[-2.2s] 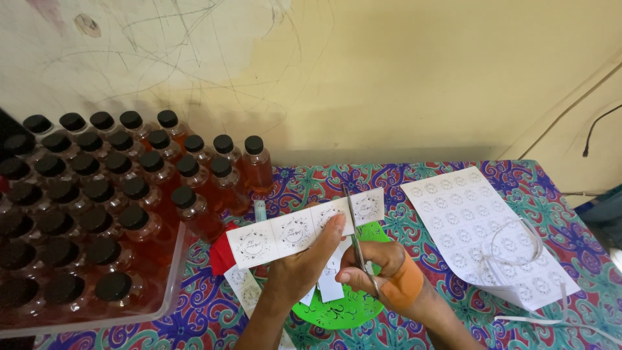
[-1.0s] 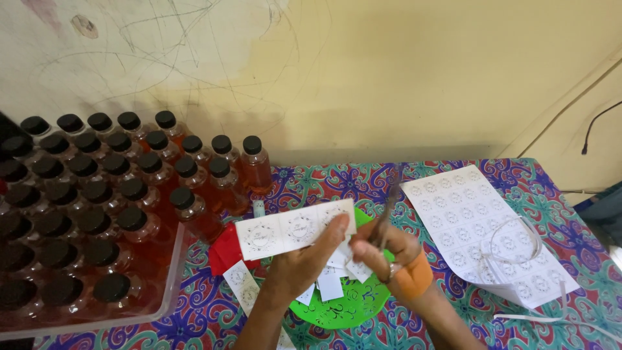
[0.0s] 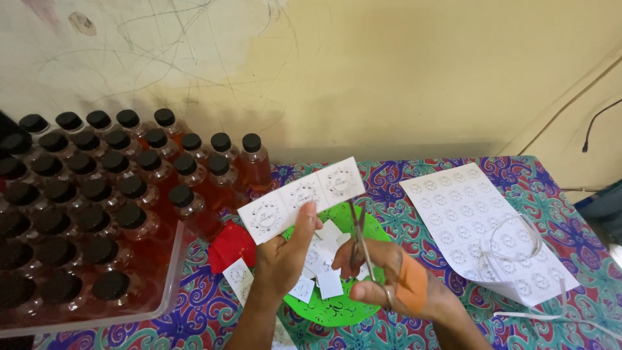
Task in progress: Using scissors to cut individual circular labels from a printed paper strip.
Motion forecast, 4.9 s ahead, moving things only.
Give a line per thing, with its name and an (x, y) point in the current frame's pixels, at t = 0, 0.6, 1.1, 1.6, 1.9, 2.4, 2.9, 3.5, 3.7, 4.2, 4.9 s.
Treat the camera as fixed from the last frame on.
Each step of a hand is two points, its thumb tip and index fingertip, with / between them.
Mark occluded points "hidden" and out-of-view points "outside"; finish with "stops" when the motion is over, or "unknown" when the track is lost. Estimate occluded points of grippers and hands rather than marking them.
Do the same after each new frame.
printed label strip: (301, 198) (331, 213) (329, 212) (328, 212) (325, 210) (322, 209) (322, 209) (321, 209) (331, 214) stops
left hand: (310, 212)/(321, 226) (337, 228)/(348, 226) (336, 226)/(344, 220) (334, 225)/(344, 221) (332, 222)/(342, 219) (331, 223)/(336, 212) (330, 222)/(337, 215) (331, 222)/(340, 220) (340, 230)/(347, 219) (340, 234)/(345, 222) (340, 236)/(344, 220)
right hand: (353, 290)/(337, 271) (351, 299)/(337, 275) (350, 296)/(335, 273) (350, 291)/(335, 272) (346, 285)/(338, 274) (341, 281)/(340, 276) (337, 277)/(341, 281) (335, 278)/(341, 282) (342, 280)/(344, 276) (343, 276)/(345, 275) (337, 273)/(344, 279)

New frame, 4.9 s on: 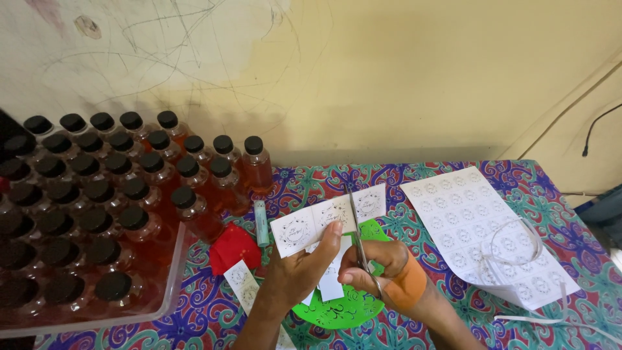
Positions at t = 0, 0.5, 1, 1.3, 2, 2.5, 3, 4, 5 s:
metal scissors: (357, 233) (365, 233) (363, 231) (362, 229) (403, 213) (411, 208) (346, 245) (353, 244) (353, 242)
printed label strip: (329, 216) (338, 223) (338, 222) (337, 221) (332, 229) (339, 206) (308, 204) (349, 211) (346, 211)
left hand: (341, 238)/(344, 223) (345, 237)/(352, 230) (345, 237)/(350, 227) (344, 234)/(352, 230) (356, 240)/(361, 228) (327, 221)/(337, 219) (314, 218)/(323, 227) (336, 225)/(344, 223) (334, 225)/(342, 223)
right hand: (337, 276)/(345, 281) (347, 277)/(347, 274) (344, 273)/(350, 280) (344, 271)/(349, 277) (366, 242)/(370, 248) (378, 239)/(367, 233) (339, 298)/(329, 277) (349, 305)/(345, 281) (344, 299)/(346, 281)

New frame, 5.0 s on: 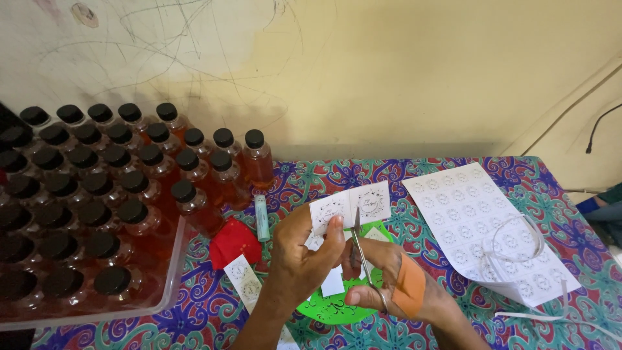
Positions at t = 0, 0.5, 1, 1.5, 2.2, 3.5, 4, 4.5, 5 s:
printed label strip: (350, 207) (349, 208) (348, 207) (344, 204) (341, 203) (349, 213) (348, 213) (355, 222) (347, 220)
left hand: (337, 221)/(345, 219) (338, 222)/(345, 214) (337, 222)/(346, 212) (335, 220)/(344, 212) (334, 220)/(342, 218) (342, 227)/(351, 226) (341, 226)/(348, 229) (347, 235)/(355, 235) (345, 233)/(353, 233)
right hand: (347, 297)/(348, 278) (348, 298)/(349, 280) (349, 298)/(349, 280) (345, 287)/(337, 275) (338, 283)/(339, 279) (344, 283)/(342, 274) (341, 280)/(343, 274) (358, 287)/(355, 284) (347, 279)/(354, 280)

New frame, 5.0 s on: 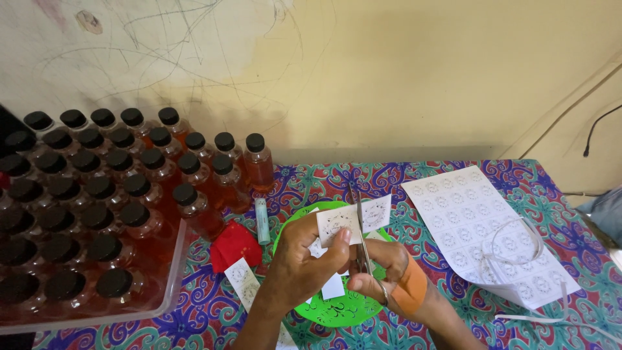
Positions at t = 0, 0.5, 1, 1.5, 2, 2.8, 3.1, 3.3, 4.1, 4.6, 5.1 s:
metal scissors: (362, 236) (361, 234) (359, 231) (475, 201) (518, 216) (518, 214) (408, 230) (414, 227) (524, 230) (494, 229) (467, 207)
printed label strip: (347, 222) (340, 224) (338, 222) (338, 259) (338, 259) (338, 259) (338, 259) (338, 259) (338, 259) (338, 259) hidden
printed label strip: (251, 295) (251, 295) (251, 295) (251, 295) (251, 295) (226, 317) (320, 270) (342, 252) (384, 217) (353, 232) (322, 197)
left hand: (345, 234)/(352, 235) (344, 234)/(350, 235) (345, 231)/(348, 239) (335, 235)/(332, 196) (306, 267)/(310, 253) (266, 338)/(266, 341) (319, 275)/(319, 264) (344, 268)/(338, 251) (277, 336)/(282, 314) (321, 313)/(333, 293) (360, 214)/(360, 193)
right hand: (347, 280)/(354, 282) (345, 280)/(347, 277) (342, 273)/(349, 279) (439, 245)/(406, 236) (480, 255)/(430, 231) (467, 254)/(425, 232) (352, 284)/(351, 255) (363, 256)/(375, 248) (425, 221)/(447, 217) (397, 233)/(417, 227) (395, 213)/(411, 207)

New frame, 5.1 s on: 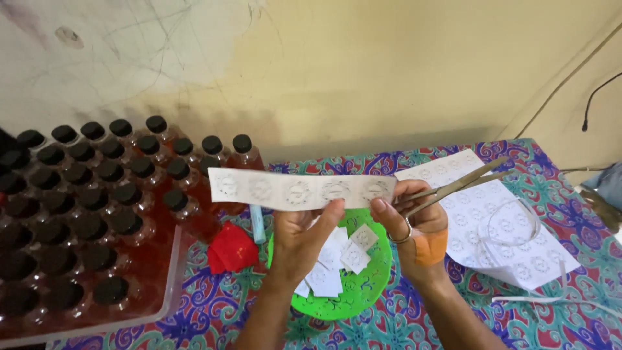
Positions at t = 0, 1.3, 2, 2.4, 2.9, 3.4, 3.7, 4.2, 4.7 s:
metal scissors: (447, 191) (346, 226) (343, 222) (343, 220) stops
printed label strip: (299, 192) (285, 212) (281, 209) stops
left hand: (342, 205)/(342, 185) (333, 212)/(328, 198) (330, 212)/(324, 198) (327, 211)/(324, 199) (326, 211)/(319, 194) (328, 209)/(323, 188) stops
right hand: (377, 202)/(393, 195) (342, 279)/(339, 261) (334, 268)/(334, 262) (335, 267)/(330, 258) (332, 266)/(334, 261) (334, 266)/(335, 260) (339, 266)/(336, 258) (336, 265)/(335, 259) (333, 264)/(336, 259)

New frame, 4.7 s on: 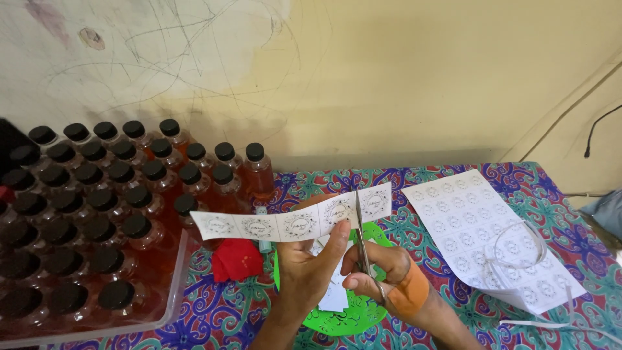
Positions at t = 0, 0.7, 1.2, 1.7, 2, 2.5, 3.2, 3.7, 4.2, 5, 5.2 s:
metal scissors: (360, 233) (369, 238) (367, 236) (373, 237) (371, 234) (366, 226) (369, 224) (421, 210) (356, 237) (369, 236) (358, 242)
printed label strip: (298, 225) (309, 230) (309, 231) (313, 235) (314, 235) (312, 225) (294, 219) (318, 223) (280, 214) (302, 220) (306, 217)
left hand: (347, 227)/(337, 202) (354, 232)/(346, 205) (353, 232)/(345, 204) (358, 234)/(352, 207) (357, 234)/(350, 206) (353, 228)/(349, 202) (353, 227)/(348, 202) (370, 241)/(372, 223) (313, 213)/(319, 210) (335, 222)/(332, 218) (334, 220)/(333, 219)
right hand: (345, 281)/(347, 275) (356, 279)/(356, 278) (353, 277)/(353, 274) (359, 277)/(363, 278) (355, 275)/(362, 274) (351, 264)/(354, 268) (351, 259)/(344, 253) (381, 234)/(379, 242) (345, 284)/(334, 272) (354, 278)/(343, 264) (351, 294)/(338, 271)

